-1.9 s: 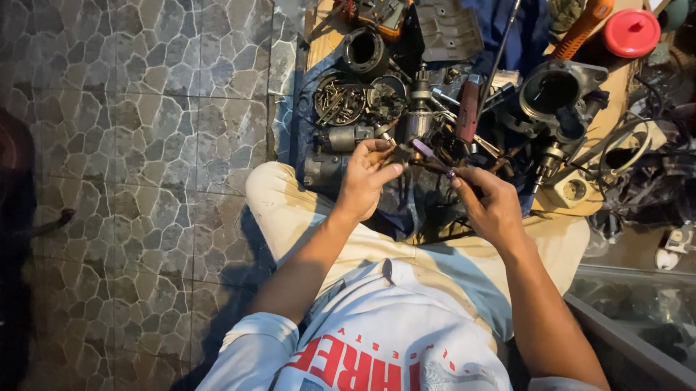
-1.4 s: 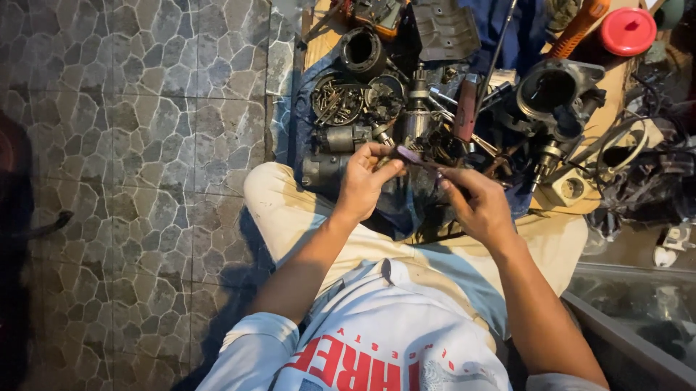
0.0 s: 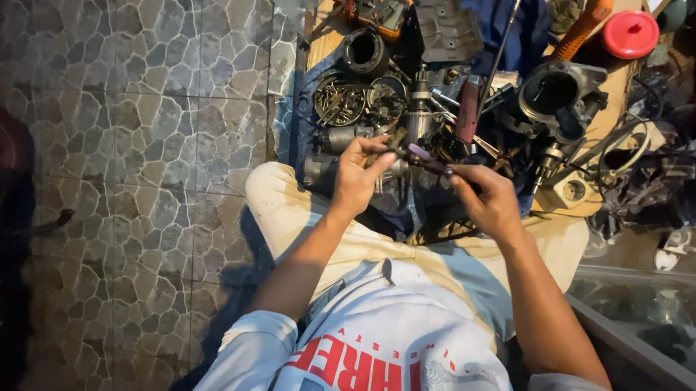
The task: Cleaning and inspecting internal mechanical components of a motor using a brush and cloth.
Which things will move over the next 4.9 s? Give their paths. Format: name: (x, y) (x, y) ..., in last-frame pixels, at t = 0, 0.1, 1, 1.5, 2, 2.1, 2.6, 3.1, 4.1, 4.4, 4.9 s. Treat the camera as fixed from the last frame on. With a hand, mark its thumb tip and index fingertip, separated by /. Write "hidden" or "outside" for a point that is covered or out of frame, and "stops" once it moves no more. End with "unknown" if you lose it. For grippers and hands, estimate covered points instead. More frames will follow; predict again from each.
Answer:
small forked metal lever: (393, 144) (389, 146) (390, 160) (392, 164) (390, 164) (390, 158) (388, 161) (387, 160) (386, 150) (383, 149) (391, 153)
left hand: (393, 157)/(382, 152) (388, 160)/(377, 154) (405, 172)/(394, 165) (401, 175)/(389, 159) (402, 173)/(401, 156) (398, 165)/(396, 149) (391, 167)/(389, 150) (398, 167)/(395, 153) (389, 158)/(385, 141) (389, 159)/(383, 139) (398, 161)/(396, 151)
right hand: (454, 179)/(451, 169) (461, 178)/(457, 168) (442, 177)/(439, 169) (465, 180)/(463, 171) (453, 183)/(452, 175) (457, 182)/(456, 175) (468, 182)/(466, 176) (448, 183)/(446, 174) (464, 183)/(460, 176) (465, 181)/(460, 173) (449, 173)/(445, 165)

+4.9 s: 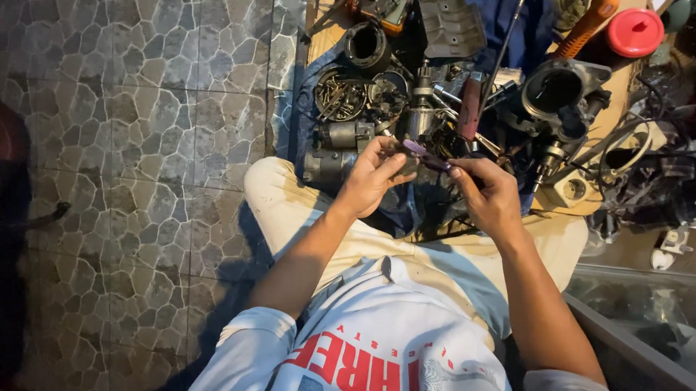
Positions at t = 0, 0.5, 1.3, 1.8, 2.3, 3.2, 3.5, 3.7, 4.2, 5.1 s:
purple toothbrush: (433, 157) (461, 148) (421, 157) (433, 158) (438, 160) (463, 153) (449, 160) (451, 156) (429, 167) (451, 150)
small forked metal lever: (396, 150) (392, 141) (387, 139) (387, 144) (395, 154) (404, 161) (403, 161) (399, 153) (403, 155) (408, 161)
left hand: (403, 158)/(401, 147) (396, 155)/(390, 141) (394, 149)/(388, 148) (391, 153)/(390, 142) (394, 160)/(403, 147) (396, 172)/(401, 163) (400, 172)/(403, 163) (398, 165)/(397, 156) (401, 165)/(403, 162) (406, 171)/(407, 166)
right hand: (453, 171)/(450, 163) (479, 168)/(477, 161) (439, 176)/(438, 171) (455, 167)/(454, 161) (459, 161)/(460, 157) (487, 158)/(490, 152) (472, 161)/(471, 156) (472, 164)/(468, 157) (452, 177)/(453, 169) (475, 157)/(478, 153)

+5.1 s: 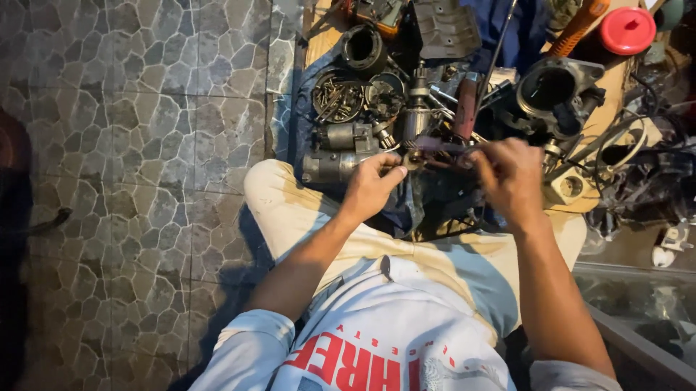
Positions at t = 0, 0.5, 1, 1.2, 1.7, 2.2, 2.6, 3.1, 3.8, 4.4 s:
purple toothbrush: (448, 149) (444, 158) (456, 154) (448, 157) (453, 153) (441, 153) (465, 143) (443, 150) (472, 136) (428, 159)
left hand: (404, 170)/(404, 166) (407, 170)/(407, 165) (404, 170)/(408, 167) (399, 168)/(406, 164) (397, 166)/(400, 163) (402, 166)/(401, 167) (400, 167)/(401, 165) (398, 168)/(402, 165) (395, 163)/(393, 156) (396, 163)/(395, 157)
right hand: (472, 155)/(475, 151) (466, 164)/(471, 157) (479, 162)/(478, 157) (466, 164)/(465, 159) (472, 159)/(471, 152) (461, 158)/(461, 151) (484, 152)/(484, 146) (465, 160)/(465, 154) (486, 142)/(486, 142) (448, 172)/(451, 170)

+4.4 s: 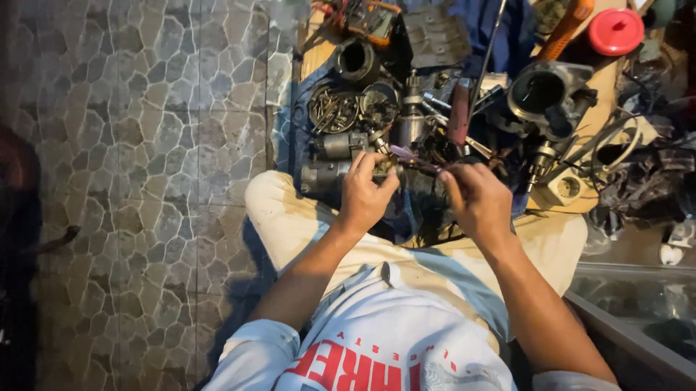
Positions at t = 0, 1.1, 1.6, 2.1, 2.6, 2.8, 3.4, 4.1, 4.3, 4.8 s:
purple toothbrush: (422, 163) (451, 146) (423, 156) (434, 155) (452, 153) (418, 166) (439, 155) (427, 161) (451, 143) (430, 162)
left hand: (390, 169)/(389, 162) (388, 169)/(386, 166) (387, 166)/(387, 164) (386, 163)/(385, 160) (381, 160)/(380, 158) (397, 167)/(397, 166) (384, 163)/(385, 160) (398, 170)/(399, 173) (389, 167)/(390, 170) (396, 168)/(394, 169)
right hand: (443, 176)/(446, 174) (462, 156)/(465, 157) (444, 165)/(449, 165) (456, 167)/(461, 163) (472, 167)/(474, 164) (446, 171)/(446, 168) (460, 171)/(460, 167) (450, 168)/(454, 165) (469, 157)/(472, 157) (452, 172)/(454, 170)

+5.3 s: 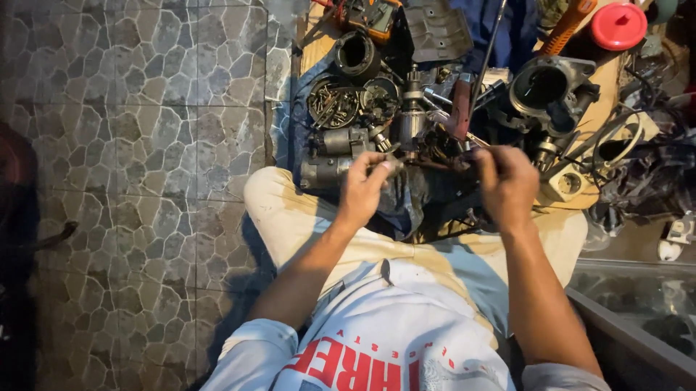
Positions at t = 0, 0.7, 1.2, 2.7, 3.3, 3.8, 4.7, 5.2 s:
purple toothbrush: (461, 143) (411, 177) (420, 171) (417, 153) (418, 151) (420, 162) stops
small forked metal lever: (388, 160) (350, 136) (348, 137) (386, 148) (384, 145) (382, 149) (392, 157) (399, 163)
left hand: (392, 164)/(393, 161) (353, 138)/(350, 130) (352, 137)/(347, 129) (395, 154)/(396, 155) (394, 147)/(397, 148) (388, 153)/(389, 152) (401, 162)/(402, 163) (410, 168)/(410, 168)
right hand: (479, 153)/(482, 154) (430, 198)/(427, 190) (438, 197)/(436, 191) (439, 171)/(435, 165) (442, 170)/(438, 162) (440, 182)/(439, 173) stops

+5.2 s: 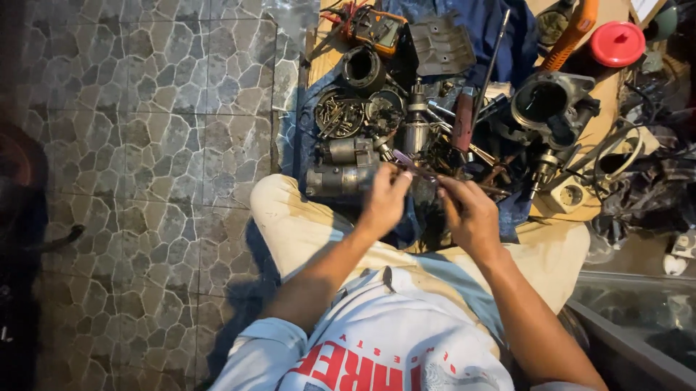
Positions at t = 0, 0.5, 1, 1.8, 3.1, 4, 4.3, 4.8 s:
purple toothbrush: (420, 171) (430, 174) (435, 172) (446, 161) (429, 166) (423, 173) stops
small forked metal lever: (398, 172) (365, 146) (369, 150) (404, 165) (398, 165) (396, 169) (397, 171) (383, 162)
left hand: (408, 176)/(408, 177) (374, 150)/(376, 158) (374, 156)/(378, 159) (411, 170)/(412, 175) (406, 172)/(403, 174) (404, 175)/(402, 178) (405, 180)/(403, 178) (390, 169)/(388, 171)
right hand: (439, 190)/(437, 181) (451, 196)/(450, 185) (455, 194)/(452, 183) (461, 184)/(460, 174) (452, 183)/(451, 176) (445, 190)/(443, 183) stops

